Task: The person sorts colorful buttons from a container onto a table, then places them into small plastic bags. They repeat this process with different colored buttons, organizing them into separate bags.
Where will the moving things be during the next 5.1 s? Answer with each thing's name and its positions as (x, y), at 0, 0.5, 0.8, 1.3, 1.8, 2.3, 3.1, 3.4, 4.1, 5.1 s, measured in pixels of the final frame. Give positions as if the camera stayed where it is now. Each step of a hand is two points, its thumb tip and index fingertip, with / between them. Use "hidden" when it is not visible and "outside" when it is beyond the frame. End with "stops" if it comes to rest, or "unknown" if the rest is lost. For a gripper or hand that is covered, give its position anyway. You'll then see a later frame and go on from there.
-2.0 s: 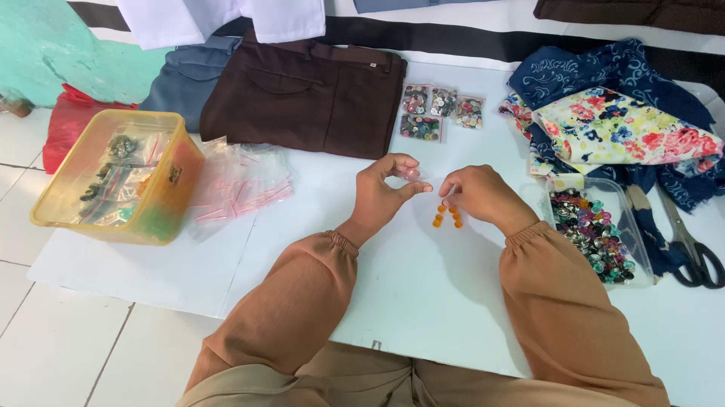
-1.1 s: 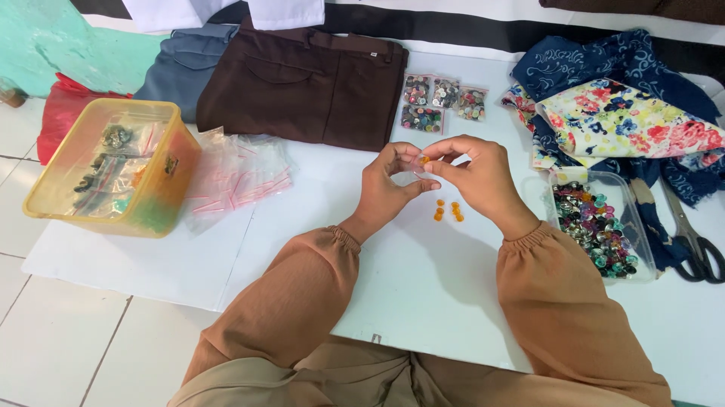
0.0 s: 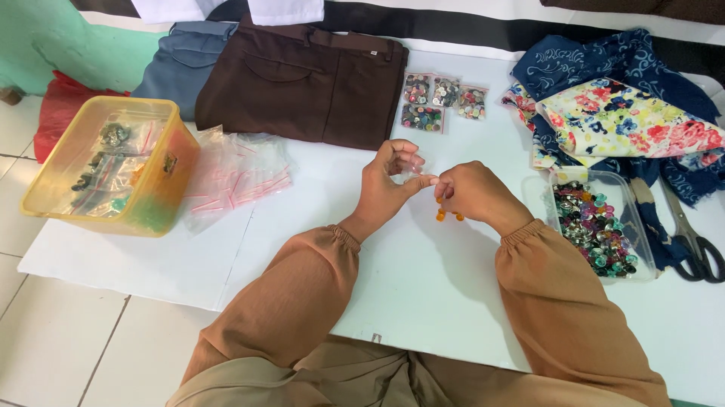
small clear zip bag: (407, 166) (414, 172) (415, 172) (410, 168) (410, 167) (413, 170) (409, 166) (416, 174) (425, 180) (278, 234)
pair of orange buttons: (444, 202) (433, 163) hidden hidden hidden hidden hidden hidden hidden hidden
pair of orange buttons: (447, 211) (447, 211) (447, 211) (445, 209) (446, 180) hidden hidden hidden hidden hidden
pair of orange buttons: (450, 217) (450, 217) (450, 217) (450, 217) (450, 217) (450, 217) (442, 184) (433, 164) hidden hidden
left hand: (437, 181)/(413, 152) (444, 190)/(423, 156) (441, 186)/(421, 154) (437, 181)/(416, 150) (437, 181)/(416, 150) (440, 184)/(419, 153) (434, 177)/(413, 142) (443, 188)/(426, 145) (440, 174)/(434, 161) (286, 236)/(250, 199)
right hand: (449, 208)/(440, 202) (436, 172)/(432, 157) (445, 167)/(441, 156) (453, 217)/(441, 209) (449, 191)/(443, 182) (437, 158)/(439, 149) (445, 195)/(436, 187) (438, 167)/(434, 155) (438, 162)/(434, 155) (276, 234)/(270, 215)

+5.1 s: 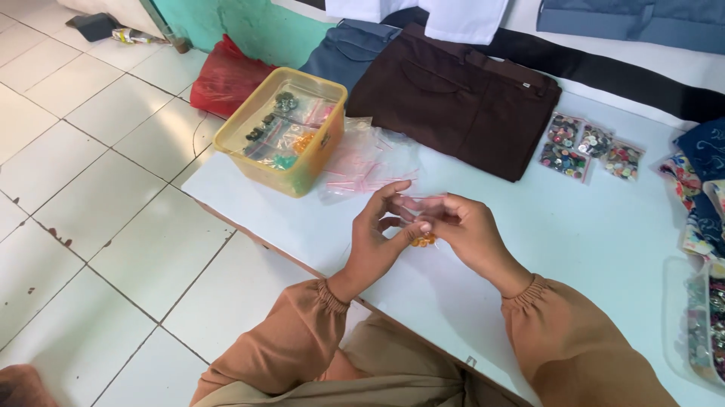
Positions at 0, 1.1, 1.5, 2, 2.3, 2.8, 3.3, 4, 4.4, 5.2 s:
small clear zip bag: (418, 222) (287, 148) (291, 141) (301, 138) stops
left hand: (430, 226)/(406, 183) (277, 149)/(277, 142) (274, 134)/(278, 128) (451, 176)/(455, 156) (640, 280)/(652, 261) outside (723, 300)/outside outside outside outside
right hand: (414, 220)/(412, 202) (295, 144)/(299, 145) (294, 131)/(291, 134) (476, 234)/(472, 225) (706, 283)/(707, 269) outside outside outside outside outside

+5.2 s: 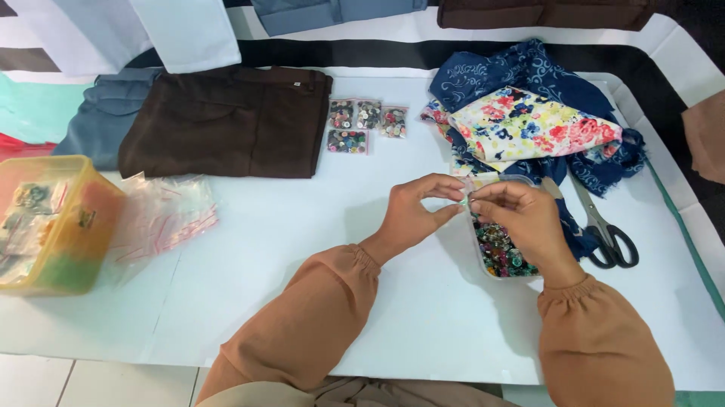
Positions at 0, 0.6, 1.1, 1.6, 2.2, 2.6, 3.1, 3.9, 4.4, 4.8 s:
shiny silver button: (463, 201) (359, 223) (364, 221) (370, 219) stops
shiny silver button: (471, 205) (372, 223) (372, 223) (371, 223) (371, 223) (371, 223) (371, 223) hidden hidden hidden
shiny silver button: hidden hidden hidden hidden hidden hidden (483, 208) (360, 223) stops
shiny silver button: hidden hidden hidden hidden hidden hidden (492, 208) (373, 226) stops
left hand: (458, 209)/(462, 186) (364, 227)/(369, 199) (425, 222)/(429, 213) (484, 237)/(480, 236) (489, 231)/(486, 226) (483, 225)/(479, 218) (480, 213)/(485, 202) (358, 233)/(362, 214) (363, 230)/(368, 214) (372, 216)/(374, 196)
right hand: (473, 207)/(477, 195) (376, 222)/(370, 218) (498, 201)/(491, 186) (497, 236)/(494, 233) (502, 227)/(498, 221) (499, 225)/(495, 215) (499, 210)/(495, 203) (384, 231)/(383, 229) (381, 229)/(374, 219) (419, 204)/(413, 190)

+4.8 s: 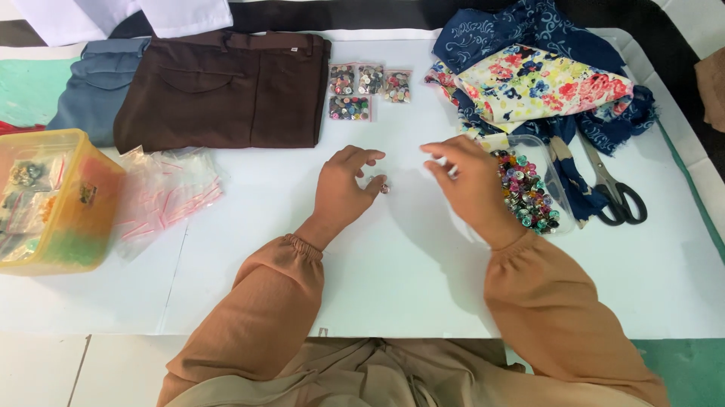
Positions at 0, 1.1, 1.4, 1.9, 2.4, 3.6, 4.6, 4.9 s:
left hand: (379, 178)/(381, 156) (484, 181)/(492, 180) (483, 185)/(489, 188) (488, 192)/(495, 193) (500, 180)/(495, 179) (363, 187)/(361, 177) (369, 187)/(369, 174) (444, 190)/(448, 184)
right hand: (427, 163)/(422, 148) (514, 180)/(508, 173) (513, 181)/(508, 176) (515, 192)/(513, 189) (513, 185)/(513, 182) (469, 159)/(467, 156) (468, 171)/(464, 157) (519, 186)/(512, 179)

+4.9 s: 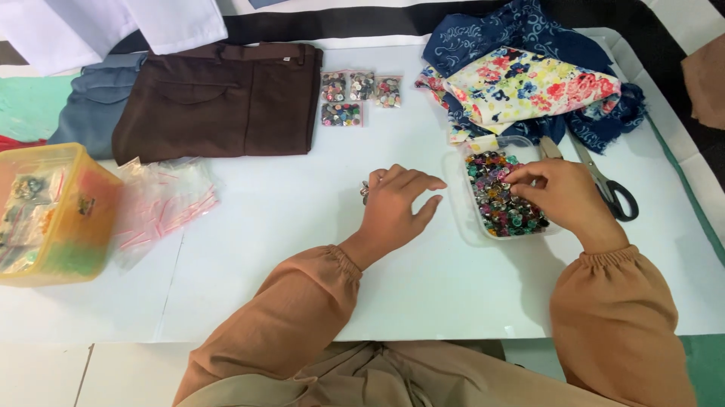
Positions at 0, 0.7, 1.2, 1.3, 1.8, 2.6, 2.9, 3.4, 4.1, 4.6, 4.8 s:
shiny silver button: hidden hidden hidden hidden hidden hidden hidden hidden (505, 175) (440, 173) (374, 186)
left hand: (437, 194)/(441, 189) (477, 187)/(481, 186) (481, 187)/(487, 190) (483, 188)/(489, 189) (478, 178)/(484, 182) (488, 185)/(492, 184) (492, 191)/(490, 187) (496, 193)/(496, 186) (500, 184)/(501, 177) (434, 177)/(440, 171) (368, 191)/(375, 184)
right hand: (512, 187)/(506, 181) (509, 190)/(503, 183) (507, 187)/(506, 186) (504, 192)/(503, 189) (510, 183)/(509, 179) (518, 172)/(515, 170) (517, 174)/(514, 171) (517, 175)/(514, 171) (517, 172)/(515, 168) (509, 162)/(507, 161) (440, 180)/(433, 179)

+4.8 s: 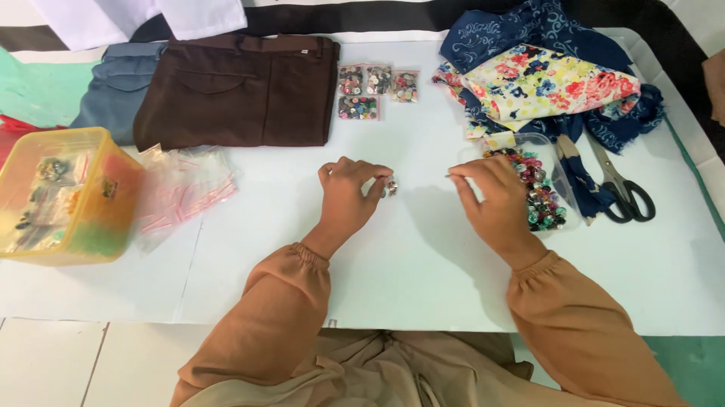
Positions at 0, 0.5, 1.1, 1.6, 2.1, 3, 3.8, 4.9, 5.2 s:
shiny silver button: (389, 177) (380, 191) hidden hidden hidden hidden hidden hidden hidden
small clear zip bag: hidden hidden hidden (201, 204) (189, 209) (185, 203) (321, 144) (328, 154) (329, 154)
left hand: (382, 182)/(389, 175) (374, 202)/(378, 192) (343, 195)/(344, 180) (195, 220)/(186, 195) (185, 214)/(187, 209) (191, 209)/(182, 197) (322, 142)/(311, 157) (349, 161)/(327, 128) (348, 162)/(331, 132)
right hand: (455, 173)/(449, 171) (404, 195)/(400, 192) (401, 184)/(397, 179) (246, 230)/(236, 229) (200, 210)/(197, 210) (200, 187)/(197, 191) (339, 132)/(339, 133) (372, 146)/(367, 142) (391, 177)/(376, 172)

